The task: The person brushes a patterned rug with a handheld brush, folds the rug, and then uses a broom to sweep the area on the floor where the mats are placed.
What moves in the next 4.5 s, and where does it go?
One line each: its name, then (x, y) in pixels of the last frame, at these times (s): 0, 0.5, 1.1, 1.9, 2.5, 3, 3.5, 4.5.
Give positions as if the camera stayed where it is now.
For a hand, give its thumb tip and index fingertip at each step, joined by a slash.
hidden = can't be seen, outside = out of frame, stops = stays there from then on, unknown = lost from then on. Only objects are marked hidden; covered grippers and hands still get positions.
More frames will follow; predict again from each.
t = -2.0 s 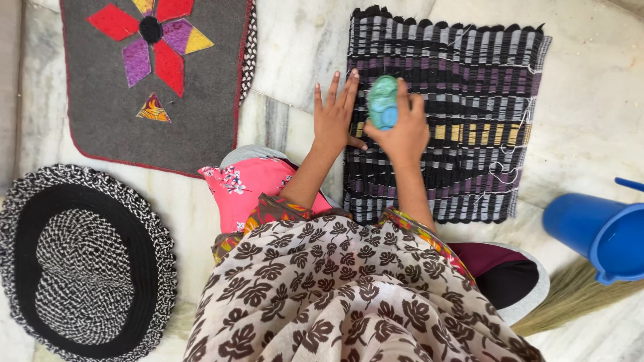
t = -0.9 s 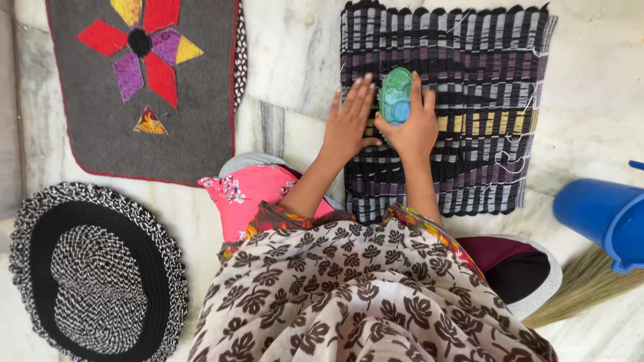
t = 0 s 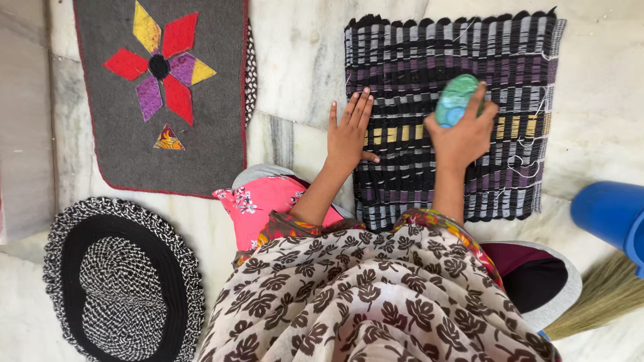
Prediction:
green and blue scrub brush: (458, 101) (458, 100) (462, 99) (437, 95) (382, 95) (359, 92) (358, 76) (334, 89)
left hand: (375, 165)/(368, 95) (374, 164)/(368, 96) (376, 163)/(367, 97) (380, 160)/(361, 150) (368, 152)/(330, 85) (367, 154)/(327, 84) (367, 156)/(330, 91) (365, 158)/(334, 106)
right hand: (434, 118)/(485, 82) (434, 118)/(486, 80) (437, 113)/(491, 82) (420, 119)/(455, 72) (374, 122)/(393, 70) (357, 122)/(365, 67) (353, 109)/(366, 52) (336, 115)/(332, 64)

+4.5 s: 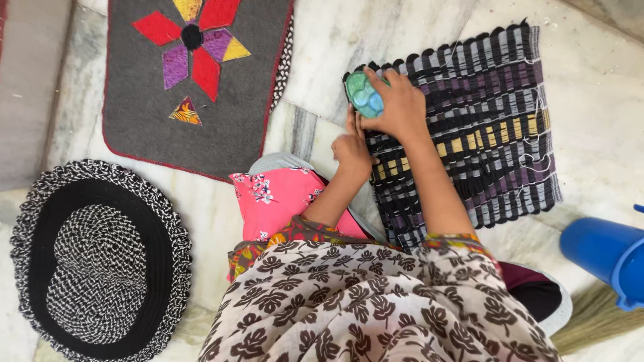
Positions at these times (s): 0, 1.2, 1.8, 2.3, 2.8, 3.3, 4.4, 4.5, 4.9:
green and blue scrub brush: (363, 95) (374, 90) (395, 83) (398, 80) (399, 83) (425, 79) (447, 68) (415, 95) (439, 77)
left hand: (377, 167)/(355, 113) (359, 159)/(359, 119) (385, 152)/(367, 94) (382, 158)/(367, 96) (398, 154)/(366, 97) (389, 160)/(366, 98) (387, 157)/(368, 97) stops
right hand: (360, 120)/(366, 70) (368, 119)/(380, 66) (382, 107)/(407, 61) (386, 109)/(415, 61) (392, 106)/(425, 59) (411, 103)/(448, 61) (434, 93)/(469, 56) (410, 121)/(433, 78) (424, 106)/(457, 57)

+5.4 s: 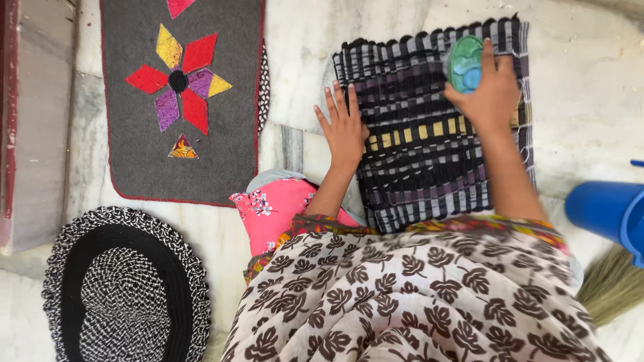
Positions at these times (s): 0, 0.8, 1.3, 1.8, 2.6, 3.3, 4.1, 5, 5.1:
green and blue scrub brush: (466, 65) (529, 150) (565, 152) (575, 153) stops
black, grey and purple striped woven rug: (435, 126) (435, 127) (427, 128) (435, 117) (428, 108) (390, 115) (395, 105) (404, 92) (401, 90)
left hand: (356, 128)/(349, 85) (366, 139)/(354, 95) (358, 127)/(352, 107) (404, 100)/(402, 98) (401, 84)/(390, 80) (331, 89)/(316, 75) (379, 159)/(361, 94) (366, 156)/(363, 149) (380, 148)/(376, 139)
right hand: (447, 91)/(487, 43) (505, 155)/(578, 118) (520, 146)/(585, 119) (409, 182)/(428, 166) (406, 171)/(417, 163) (365, 195)/(355, 184) (397, 159)/(415, 132) (368, 179)/(391, 143) (367, 178)/(386, 143)

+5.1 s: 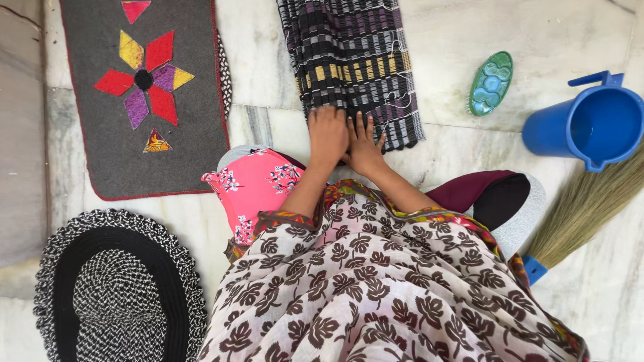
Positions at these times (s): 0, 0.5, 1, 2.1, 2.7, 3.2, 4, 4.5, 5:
green and blue scrub brush: (491, 83) (491, 83) (491, 83) (352, 127) (346, 137) (366, 124) (385, 103) (380, 102) (360, 99)
left hand: (344, 123)/(339, 116) (367, 166)/(350, 113) (372, 150)/(353, 108) (341, 144)/(335, 100) (338, 142)/(334, 101) (338, 144)/(332, 101) (340, 148)/(328, 95) (341, 150)/(331, 98) (340, 151)/(323, 98)
right hand: (339, 155)/(352, 121) (389, 124)/(426, 95) (417, 101)/(446, 87) (347, 142)/(365, 107) (353, 148)/(369, 119) (358, 142)/(377, 114) (376, 120)/(397, 94) (370, 125)/(394, 93) (353, 123)/(372, 94)

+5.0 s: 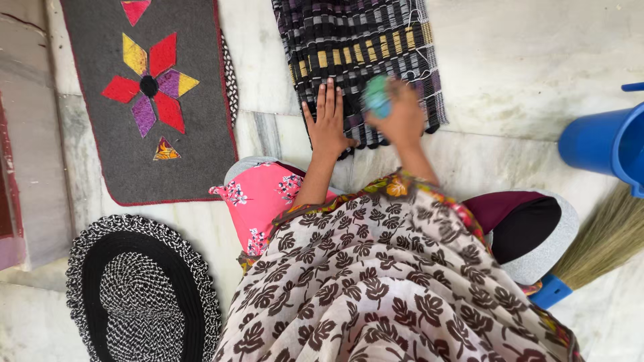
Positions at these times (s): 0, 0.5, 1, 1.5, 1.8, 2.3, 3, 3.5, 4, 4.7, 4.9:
green and blue scrub brush: (378, 98) (418, 103) (383, 103) (361, 103) (414, 84) (420, 80) (355, 99) (369, 88) (392, 85) (346, 102) (420, 84)
black, grey and purple striped woven rug: (360, 54) (358, 70) (360, 76) (363, 74) (359, 74) (361, 75) (357, 93) (361, 86) stops
left hand: (355, 147)/(336, 90) (362, 140)/(336, 115) (358, 156)/(334, 90) (360, 154)/(337, 92) (360, 155)/(335, 92) (364, 155)/(337, 93) (350, 145)/(336, 79) (352, 142)/(329, 77) stops
right hand: (369, 116)/(390, 85) (404, 109)/(434, 79) (374, 122)/(398, 86) (354, 119)/(372, 80) (398, 97)/(430, 63) (403, 92)/(437, 65) (349, 114)/(370, 74) (360, 106)/(381, 76) (379, 103)/(408, 69) (345, 117)/(365, 86) (404, 95)/(439, 68)

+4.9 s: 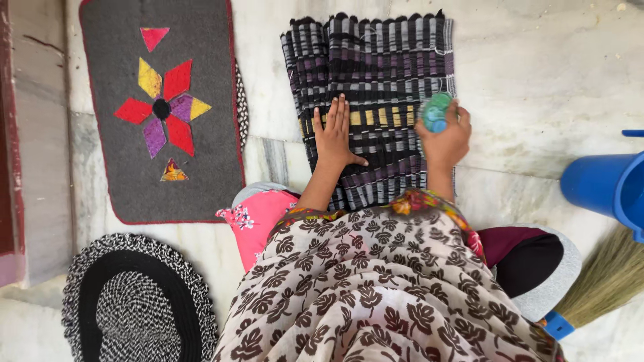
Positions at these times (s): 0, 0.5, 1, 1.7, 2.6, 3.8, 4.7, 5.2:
green and blue scrub brush: (436, 114) (410, 113) (400, 125) (424, 99) (431, 104) (424, 112) (439, 93) (431, 88)
black, grey and purple striped woven rug: (374, 113) (371, 111) (363, 119) (367, 118) (368, 121) (365, 125) (371, 125) (370, 127)
left hand: (364, 166)/(343, 102) (342, 115)/(336, 91) (324, 121)/(315, 104) (348, 161)/(330, 94) (361, 134)/(353, 105) (362, 133)/(346, 84) (357, 120)/(352, 90) (372, 152)/(350, 93)
right hand: (418, 122)/(455, 99) (395, 125)/(426, 96) (389, 138)/(413, 110) (408, 108)/(439, 81) (412, 111)/(456, 81) (406, 128)/(442, 88) (418, 105)/(455, 79) (410, 103)/(448, 80)

